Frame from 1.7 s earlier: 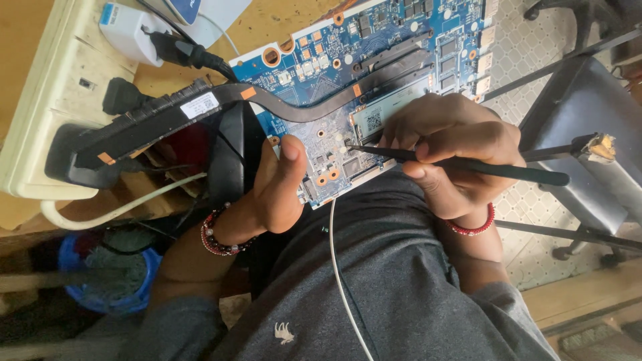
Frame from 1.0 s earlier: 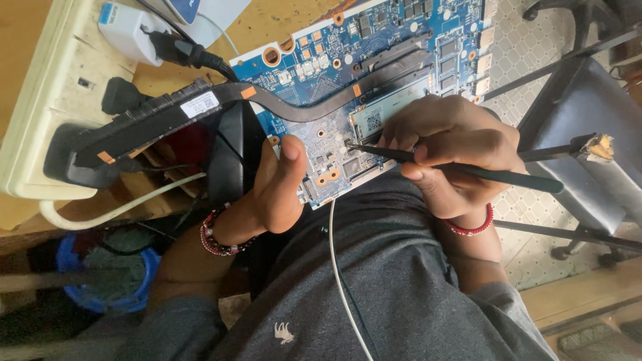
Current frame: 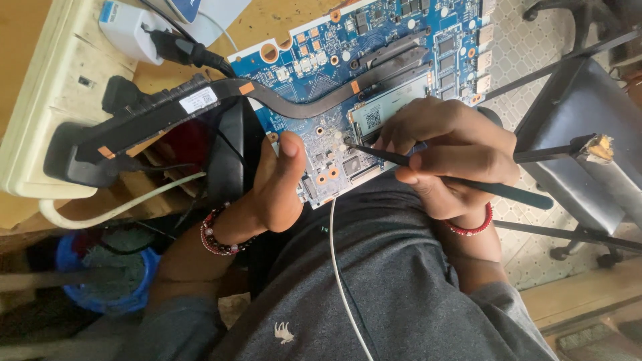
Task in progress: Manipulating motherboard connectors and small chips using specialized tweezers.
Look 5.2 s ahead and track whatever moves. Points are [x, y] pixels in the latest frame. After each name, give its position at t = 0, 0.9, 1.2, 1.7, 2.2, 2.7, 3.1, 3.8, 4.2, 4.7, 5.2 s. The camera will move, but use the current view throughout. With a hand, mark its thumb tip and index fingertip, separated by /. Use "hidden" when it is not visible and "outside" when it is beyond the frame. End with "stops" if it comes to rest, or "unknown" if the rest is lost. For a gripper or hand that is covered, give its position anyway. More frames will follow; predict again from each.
blue laptop motherboard with heat pipe: [355, 87] [357, 88] [361, 88] [361, 89] [360, 93] [360, 92] [360, 92] [358, 90] [358, 89] [340, 91] [339, 93]
left hand: [292, 143]/[317, 116] [293, 143]/[320, 115] [298, 144]/[330, 117] [297, 147]/[327, 137] [297, 149]/[324, 117] [297, 150]/[320, 121] [298, 147]/[322, 118] [296, 146]/[321, 112] [293, 147]/[317, 119] [298, 174]/[271, 148] [296, 175]/[272, 152]
right hand: [400, 183]/[420, 156] [406, 175]/[426, 152] [401, 181]/[415, 152] [395, 179]/[406, 158] [394, 177]/[406, 159] [399, 180]/[405, 162] [397, 176]/[405, 159] [396, 174]/[408, 153] [403, 174]/[415, 153] [399, 190]/[419, 171] [389, 189]/[408, 178]

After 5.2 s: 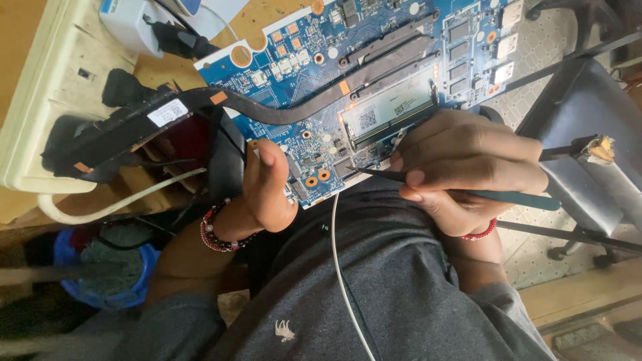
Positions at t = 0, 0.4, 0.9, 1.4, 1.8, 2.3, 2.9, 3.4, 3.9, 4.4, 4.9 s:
black precision tweezers: [454, 187] [458, 188] [456, 185] [453, 179] [452, 178] [453, 179] [455, 180] [454, 181] [453, 177] stops
left hand: [299, 172]/[275, 148] [293, 173]/[280, 144] [295, 172]/[279, 150] [276, 159]/[291, 129] [278, 156]/[300, 137] [279, 160]/[290, 138] [284, 164]/[286, 141] [297, 169]/[283, 141] [299, 166]/[280, 140] [282, 162]/[282, 132] [284, 163]/[280, 125]
right hand: [395, 188]/[415, 177] [396, 192]/[413, 178] [399, 188]/[414, 175] [400, 186]/[411, 167] [401, 183]/[413, 167] [400, 188]/[411, 169] [401, 186]/[414, 170] [397, 191]/[411, 172] [396, 182]/[412, 166] [398, 187]/[411, 170] [402, 183]/[415, 164]

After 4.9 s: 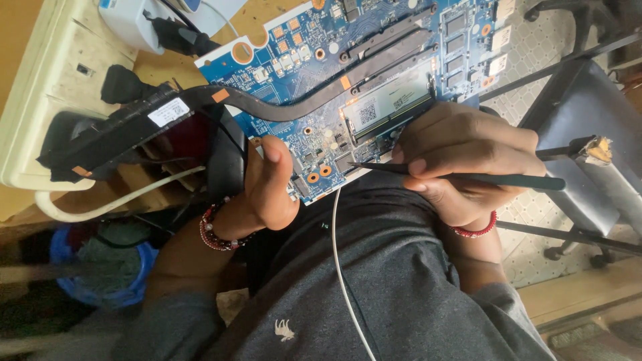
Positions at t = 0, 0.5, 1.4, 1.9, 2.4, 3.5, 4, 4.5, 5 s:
blue laptop motherboard with heat pipe: [345, 82] [344, 83] [345, 83] [345, 83] [329, 68] [277, 65] stops
left hand: [285, 163]/[282, 125] [280, 156]/[289, 123] [281, 156]/[289, 107] [286, 162]/[280, 117] [299, 178]/[279, 136] [363, 210]/[373, 157] [363, 199]/[372, 158] [364, 199]/[367, 151] [362, 206]/[364, 156]
right hand: [405, 183]/[418, 164] [400, 180]/[415, 165] [398, 179]/[414, 166] [400, 179]/[416, 166] [434, 198]/[461, 162] [437, 174]/[467, 141] [436, 172]/[469, 145] [434, 180]/[467, 149] [430, 177]/[464, 152]

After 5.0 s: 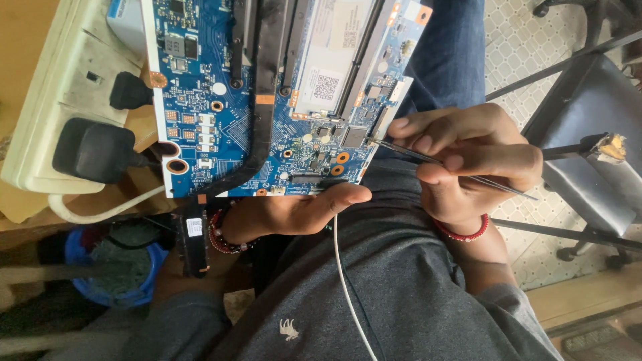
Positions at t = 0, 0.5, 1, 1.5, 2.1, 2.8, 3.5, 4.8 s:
blue laptop motherboard with heat pipe: [282, 68] [284, 67] [284, 70] [285, 66] [285, 65] [283, 63] [287, 62] [220, 72]
black precision tweezers: [452, 168] [454, 168] [453, 172] [454, 170] [451, 171] [443, 177] [470, 162] [417, 177]
left hand: [363, 208]/[365, 158] [352, 193]/[365, 175] [349, 189]/[363, 176] [355, 190]/[365, 169] [348, 188]/[359, 172] [349, 184]/[360, 167] [353, 188]/[365, 171] [333, 147]/[342, 121]
right hand: [428, 178]/[462, 152] [435, 181]/[464, 151] [429, 183]/[463, 154] [430, 178]/[465, 149] [429, 179]/[462, 151] [418, 175]/[460, 157] [449, 161]/[493, 146] [378, 168]/[420, 162]

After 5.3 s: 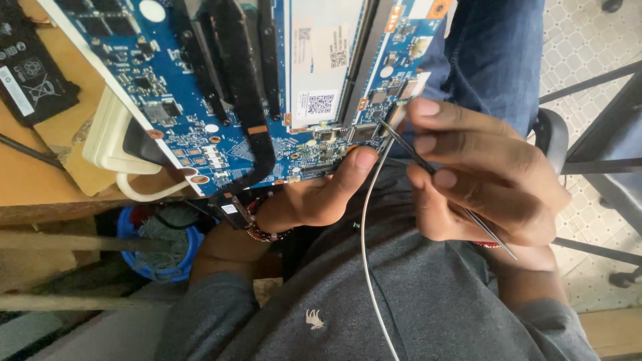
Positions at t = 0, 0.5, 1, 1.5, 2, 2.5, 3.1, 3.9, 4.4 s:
blue laptop motherboard with heat pipe: [259, 72] [263, 63] [261, 61] [264, 58] [263, 55] [268, 52] [267, 50] [270, 45] [273, 39]
black precision tweezers: [447, 190] [451, 186] [450, 183] [450, 179] [447, 176] [448, 170] [440, 171] [440, 167] [445, 165]
left hand: [364, 159]/[373, 127] [367, 150]/[377, 131] [365, 149]/[373, 138] [369, 145]/[377, 130] [368, 147]/[373, 132] [370, 144]/[377, 127] [371, 148]/[376, 128] [372, 145]/[380, 132] [373, 143]/[378, 125]
right hand: [403, 167]/[450, 173] [403, 158]/[447, 164] [400, 159]/[445, 161] [409, 152]/[457, 159] [403, 150]/[453, 153] [410, 147]/[456, 145] [400, 150]/[444, 145] [405, 140]/[444, 141] [409, 137]/[449, 137]

